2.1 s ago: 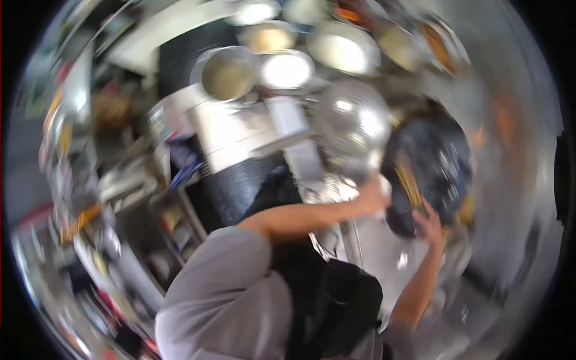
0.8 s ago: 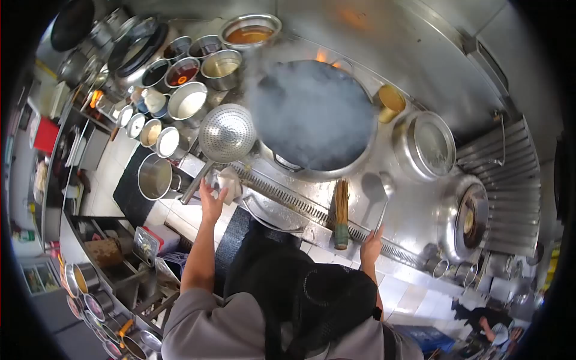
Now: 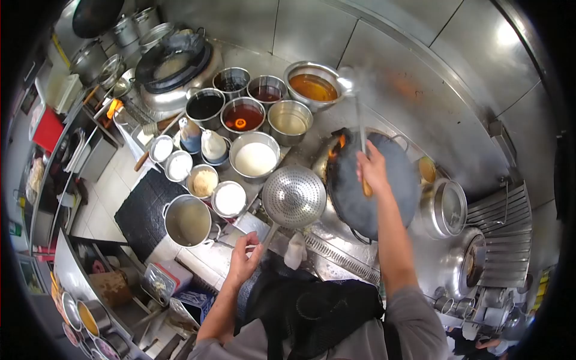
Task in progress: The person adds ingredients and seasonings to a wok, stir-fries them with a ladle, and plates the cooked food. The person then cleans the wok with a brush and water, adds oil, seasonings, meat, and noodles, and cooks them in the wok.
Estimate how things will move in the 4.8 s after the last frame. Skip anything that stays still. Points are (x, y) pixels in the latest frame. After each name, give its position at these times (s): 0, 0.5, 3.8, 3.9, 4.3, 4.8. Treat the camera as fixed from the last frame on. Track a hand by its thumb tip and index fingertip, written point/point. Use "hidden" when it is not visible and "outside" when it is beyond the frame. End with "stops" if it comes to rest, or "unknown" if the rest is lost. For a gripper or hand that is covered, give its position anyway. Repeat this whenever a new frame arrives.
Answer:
black wok: (371, 187) (371, 187) (379, 196) (370, 187) stops
long steel ladle with wooden grip: (360, 121) (338, 96) (406, 213) (404, 213) (389, 248) hidden
white cloth: (295, 250) (295, 250) (344, 203) (363, 198) (335, 220) (291, 251)
left hand: (261, 246)/(255, 233) (242, 244)/(237, 234) (352, 218)/(350, 209) (368, 212)/(363, 201) (300, 252)/(297, 240) outside
right hand: (360, 153)/(366, 140) (344, 109)/(346, 114) (402, 251)/(409, 236) (403, 251)/(408, 235) (413, 268)/(416, 251) (381, 278)/(380, 260)

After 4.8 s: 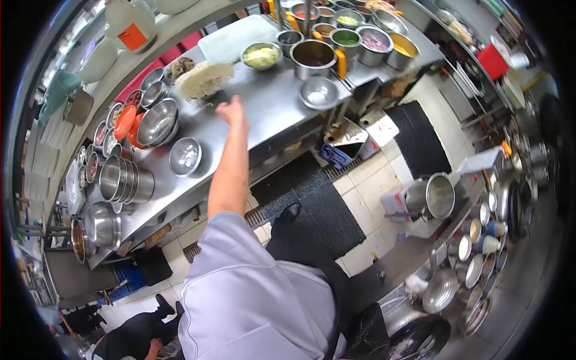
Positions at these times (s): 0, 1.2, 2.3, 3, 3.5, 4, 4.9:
long steel ladle with wooden grip: hidden hidden (394, 358) outside outside outside (484, 296)
bundle of pale noodles: (204, 79) (245, 93) (273, 102) stops
small steel bowl: hidden (200, 78) (214, 67) (435, 345) outside (454, 286) (293, 79)
sliced meat pieces: hidden (199, 80) (215, 69) (410, 348) stops
left hand: (238, 94)/(228, 101) (226, 96)/(220, 90) (220, 71)/(219, 74) (433, 329)/(440, 329) (436, 354)/(438, 356) (449, 269)/(455, 263) (292, 95)/(280, 96)
right hand: (387, 349)/(401, 349) (394, 317)/(409, 315) outside outside outside outside (475, 300)/(475, 301)

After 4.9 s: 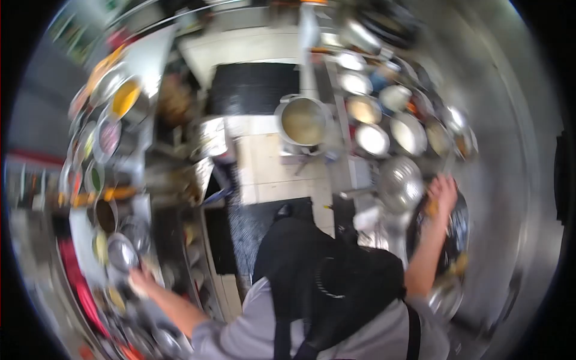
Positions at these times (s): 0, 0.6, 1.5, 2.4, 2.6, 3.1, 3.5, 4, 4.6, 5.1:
long steel ladle with wooden grip: (448, 157) (450, 131) (468, 159) (437, 305) (432, 309) (426, 281) (433, 279) (443, 280) (313, 149) (309, 153)
left hand: (136, 256)/(136, 263) (145, 248)/(147, 253) (206, 225)/(201, 225) (404, 271)/(420, 265) (405, 274)/(421, 268) (404, 273)/(422, 267) (403, 271)/(422, 266) (396, 270)/(416, 264) (236, 221)/(231, 216) (233, 212)/(231, 207)
right hand: (443, 175)/(444, 169) (446, 141)/(450, 140) (467, 171)/(464, 174) (422, 335)/(433, 322) (420, 339)/(431, 326) (414, 289)/(425, 286) (427, 288)/(437, 281) (411, 308)/(423, 302) (310, 171)/(319, 161) (312, 173)/(311, 169)

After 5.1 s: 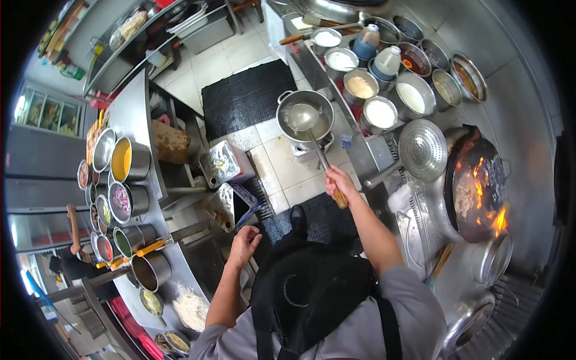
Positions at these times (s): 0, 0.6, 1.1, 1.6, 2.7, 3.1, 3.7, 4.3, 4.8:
long steel ladle with wooden grip: (318, 148) (452, 239) (482, 250) (447, 216) (317, 143) (371, 169) (482, 243) (474, 122) (415, 46)
left hand: (260, 234)/(256, 230) (371, 245)/(370, 241) (396, 257)/(396, 254) (334, 248)/(331, 244) (241, 248)/(238, 247) (263, 239)/(260, 235) (354, 231)/(352, 225) (398, 97)/(384, 69) (393, 76)/(374, 49)
right hand: (328, 169)/(325, 164) (460, 272)/(450, 259) (464, 284)/(475, 272) (430, 273)/(442, 260) (321, 167)/(325, 157) (394, 212)/(385, 196) (462, 282)/(471, 268) (467, 169)/(473, 154) (422, 71)/(423, 65)

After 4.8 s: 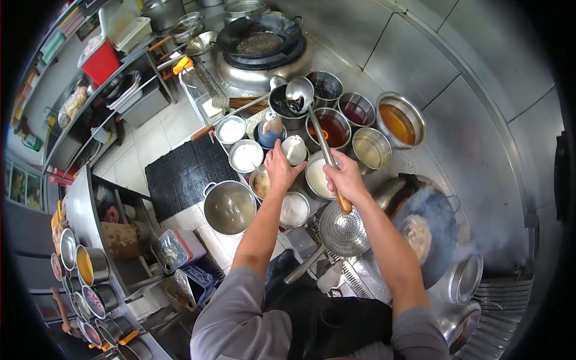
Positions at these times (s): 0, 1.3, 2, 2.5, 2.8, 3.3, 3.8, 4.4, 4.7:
long steel ladle with wooden grip: (317, 130) (433, 287) (427, 308) (438, 263) (398, 158) (339, 110) (359, 111) (426, 278) (423, 293)
squeeze bottle with pale top: (293, 149) (353, 240) (400, 259) (352, 179) (294, 143) (292, 154) stops
dark sauce squeeze bottle: (270, 130) (270, 130) (270, 130) (270, 130) (270, 130) (270, 130) (272, 128) (308, 129) (389, 239)
left hand: (302, 162)/(276, 138) (365, 254)/(367, 216) (408, 276)/(411, 248) (370, 192)/(352, 152) (307, 151)/(285, 129) (267, 140)/(243, 116) (280, 141)/(262, 116) (313, 142)/(300, 99) (400, 249)/(397, 227)
right hand: (325, 165)/(330, 150) (411, 324)/(425, 311) (403, 351)/(411, 336) (412, 313)/(426, 300) (393, 213)/(402, 194) (342, 135)/(349, 122) (373, 142)/(368, 131) (405, 313)/(419, 301) (401, 335)/(411, 323)

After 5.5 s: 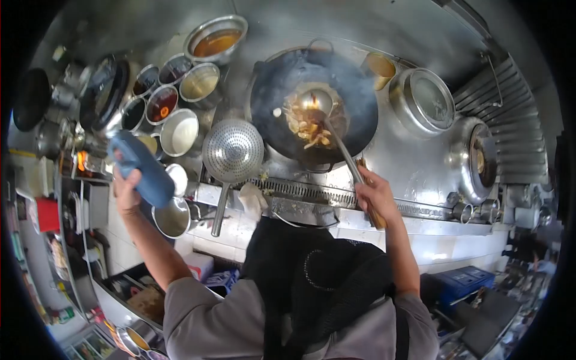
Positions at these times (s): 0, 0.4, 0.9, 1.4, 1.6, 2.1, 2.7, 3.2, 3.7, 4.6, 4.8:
long steel ladle with wooden grip: (340, 144) (316, 144) (321, 120) (346, 167) (347, 165) (345, 142) (358, 161) (145, 282) (123, 267) (104, 247) (98, 244)
dark sauce squeeze bottle: (141, 168) (100, 175) (119, 144) (130, 146) stops
left hand: (136, 170)/(124, 146) (100, 166)/(88, 168) (124, 134)/(110, 143) (132, 142)/(118, 148) (118, 151)/(105, 159) (237, 213)/(225, 200) (300, 215)/(286, 189) (116, 283)/(130, 285) (110, 287)/(118, 284) (92, 258)/(101, 257) (86, 257)/(95, 256)
right hand: (358, 190)/(358, 170) (331, 202)/(338, 178) (329, 168)/(334, 148) (394, 236)/(388, 205) (384, 226)/(383, 200) (354, 172)/(358, 153) (379, 218)/(367, 212) (187, 204)/(182, 191) (127, 180)/(129, 174) (136, 168)/(140, 169) (138, 165)/(143, 166)

